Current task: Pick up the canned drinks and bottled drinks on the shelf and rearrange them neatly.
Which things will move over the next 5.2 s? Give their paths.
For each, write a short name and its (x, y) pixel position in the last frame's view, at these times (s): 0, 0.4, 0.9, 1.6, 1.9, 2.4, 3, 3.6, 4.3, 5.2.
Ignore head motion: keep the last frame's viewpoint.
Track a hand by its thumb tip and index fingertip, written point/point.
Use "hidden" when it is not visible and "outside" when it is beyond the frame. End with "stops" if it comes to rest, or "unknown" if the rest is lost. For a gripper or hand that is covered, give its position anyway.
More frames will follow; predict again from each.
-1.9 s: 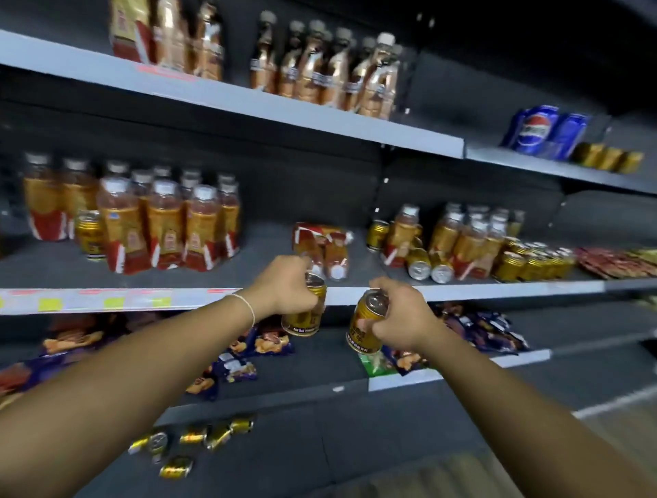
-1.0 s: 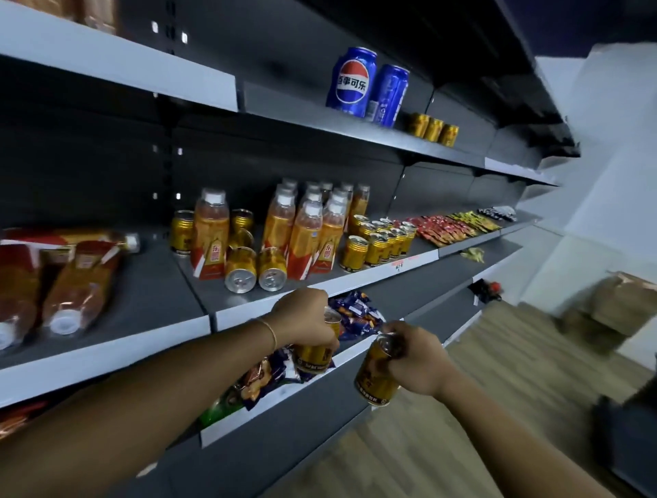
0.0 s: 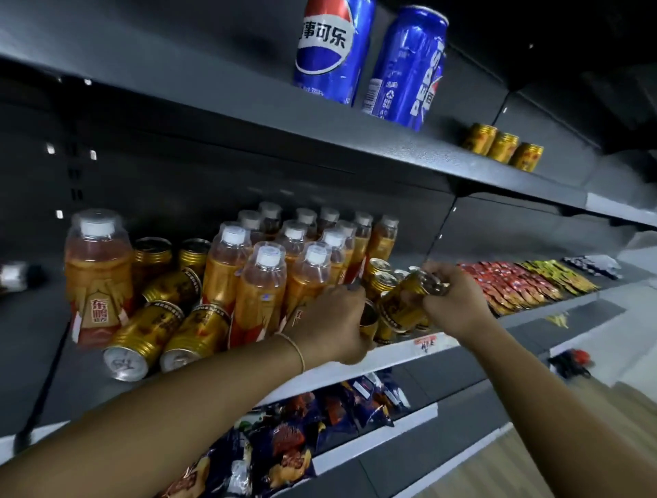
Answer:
gold drink can: (364, 323) (390, 298) (386, 264) (371, 286) (372, 286) (367, 291) (367, 291) (367, 291) hidden hidden
gold drink can: (408, 302) (404, 255) (389, 242) (364, 264) (362, 267) (370, 269) (370, 269) (370, 269) hidden hidden
gold and red energy drink bottle: (359, 244) (359, 244) (359, 244) (359, 244) (359, 244) (365, 224) (353, 232) (382, 232) (417, 312) hidden
gold and red energy drink bottle: (382, 242) (382, 242) (382, 242) (382, 242) (382, 242) (388, 236) (382, 243) (415, 231) (480, 333) hidden
left hand: (370, 341)/(361, 308) (414, 297)/(389, 267) (398, 279)/(384, 242) (379, 285)/(368, 295) (378, 286)/(368, 294) (390, 240)/(386, 230) (379, 244)/(381, 226) (405, 228)/(410, 200) (444, 307)/(455, 260) unknown
right hand: (406, 296)/(414, 277) (395, 251)/(404, 230) (378, 249)/(381, 236) (356, 274)/(364, 264) (353, 272)/(362, 274) (394, 234)/(398, 240) (379, 242)/(384, 218) (412, 241)/(420, 213) (460, 303)/(466, 255) unknown

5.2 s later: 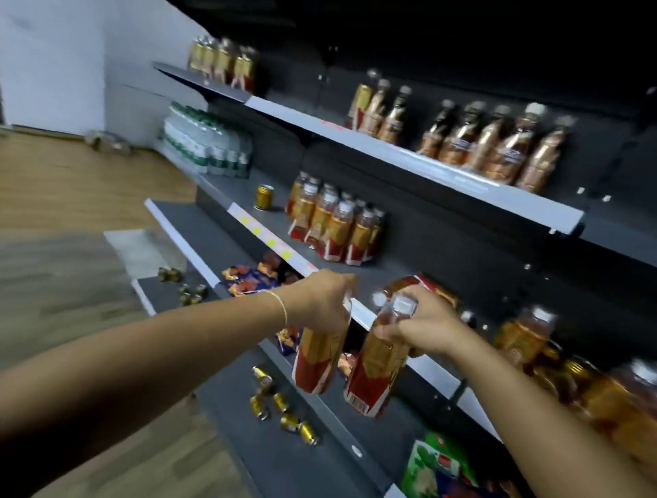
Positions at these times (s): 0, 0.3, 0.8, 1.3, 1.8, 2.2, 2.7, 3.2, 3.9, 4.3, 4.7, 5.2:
gold and red energy drink bottle: (319, 349) (264, 308) (256, 235) (252, 203) (262, 193) (276, 198) stops
gold and red energy drink bottle: (379, 357) (319, 306) (298, 238) (281, 205) (286, 192) (296, 201) (303, 198) stops
gold drink can: (264, 197) (264, 197) (264, 197) (264, 197) (264, 197) (264, 197) (264, 197) (264, 196) (270, 195) (263, 187) (245, 193) (313, 252)
gold drink can: hidden hidden hidden hidden (299, 214) (299, 214) (299, 214) (295, 218) (300, 217) (286, 207) (269, 207) (328, 277)
left hand: (346, 307)/(356, 290) (281, 274)/(286, 262) (267, 206)/(269, 200) (260, 178)/(261, 173) (268, 173)/(271, 169) (284, 181)/(288, 173) (279, 187)/(290, 169) (262, 193)/(276, 181) (270, 200)/(278, 187) (266, 194)/(270, 180) (250, 194)/(251, 187) (315, 253)/(325, 243)
right hand: (376, 332)/(388, 302) (315, 287)/(327, 263) (295, 224)/(302, 208) (278, 194)/(287, 178) (278, 179)/(292, 170) (290, 183)/(293, 185) (306, 178)/(308, 185) (295, 213)/(297, 215) (297, 216)/(312, 204) (284, 208)/(290, 200) (264, 206)/(278, 194) (323, 268)/(345, 257)

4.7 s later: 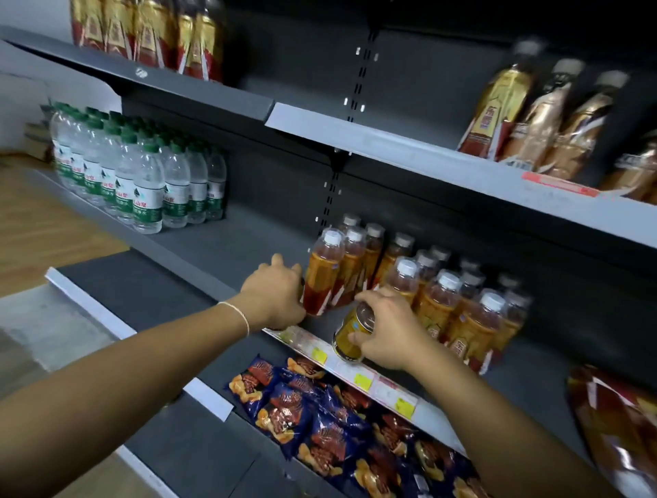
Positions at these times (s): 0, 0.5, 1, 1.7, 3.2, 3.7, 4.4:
gold drink can: (287, 303) outside outside outside outside outside outside
gold drink can: (355, 331) outside hidden hidden outside outside outside
left hand: (300, 304)/(292, 283) outside/(603, 467) outside outside outside outside outside
right hand: (347, 333)/(356, 294) outside unknown

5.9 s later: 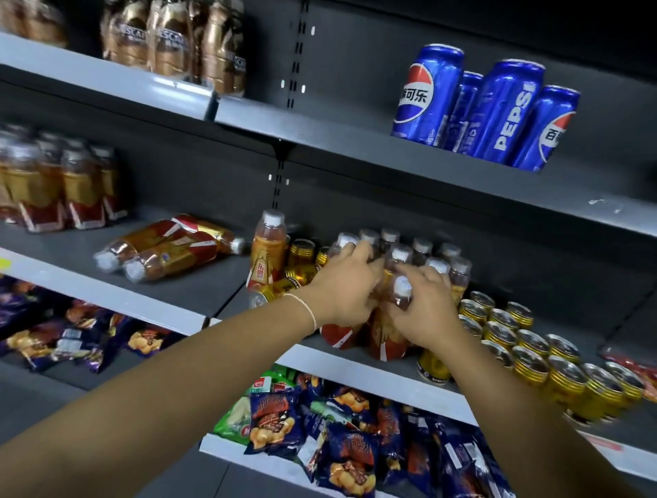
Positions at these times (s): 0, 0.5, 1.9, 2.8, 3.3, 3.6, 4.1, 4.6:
gold and red energy drink bottle: (344, 313) (345, 312) outside outside outside outside outside outside
gold and red energy drink bottle: (391, 320) (398, 319) (30, 216) outside outside outside outside outside
left hand: (372, 297)/(376, 269) (363, 300)/(374, 261) outside outside outside outside outside (73, 154)/(70, 151)
right hand: (386, 301)/(396, 263) (384, 302)/(406, 254) outside/(26, 154) outside outside outside outside (125, 160)/(145, 157)

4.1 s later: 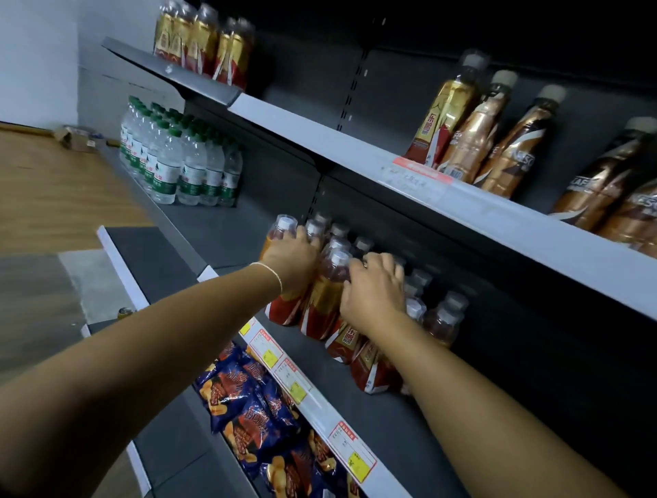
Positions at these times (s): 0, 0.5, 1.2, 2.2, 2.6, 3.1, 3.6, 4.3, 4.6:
gold and red energy drink bottle: (294, 287) (295, 273) stops
gold and red energy drink bottle: outside outside outside outside outside outside (397, 409) (266, 276) (261, 267)
gold and red energy drink bottle: hidden hidden outside outside outside outside (495, 497) (318, 313) (314, 309)
left hand: (307, 265)/(312, 235) (507, 357)/(493, 343) outside outside outside outside (450, 381)/(452, 333) (277, 260)/(282, 215) (269, 249)/(275, 207)
right hand: (350, 284)/(352, 262) (599, 400)/(601, 383) outside outside outside outside (493, 450)/(504, 377) (311, 295)/(331, 253) (305, 290)/(329, 254)

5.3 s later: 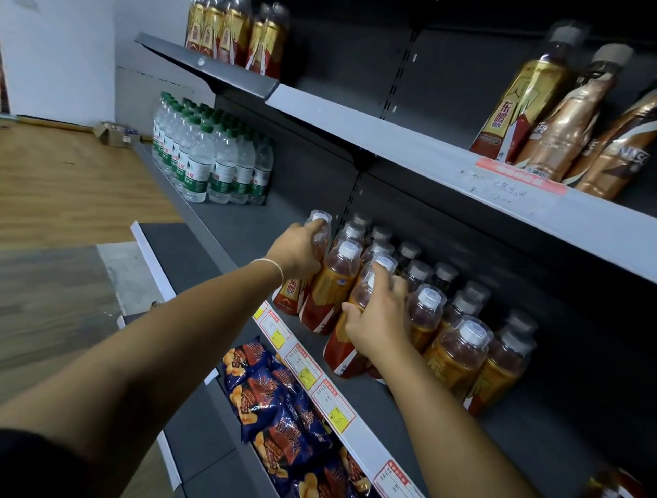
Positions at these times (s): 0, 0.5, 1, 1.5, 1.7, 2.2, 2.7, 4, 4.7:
gold and red energy drink bottle: (357, 320) (357, 323) (371, 326) stops
left hand: (314, 259)/(324, 223) (307, 261)/(312, 214) (356, 300)/(354, 263) (650, 481)/(647, 441) outside unknown
right hand: (346, 302)/(375, 261) (346, 303)/(383, 270) (389, 320)/(402, 278) outside outside unknown

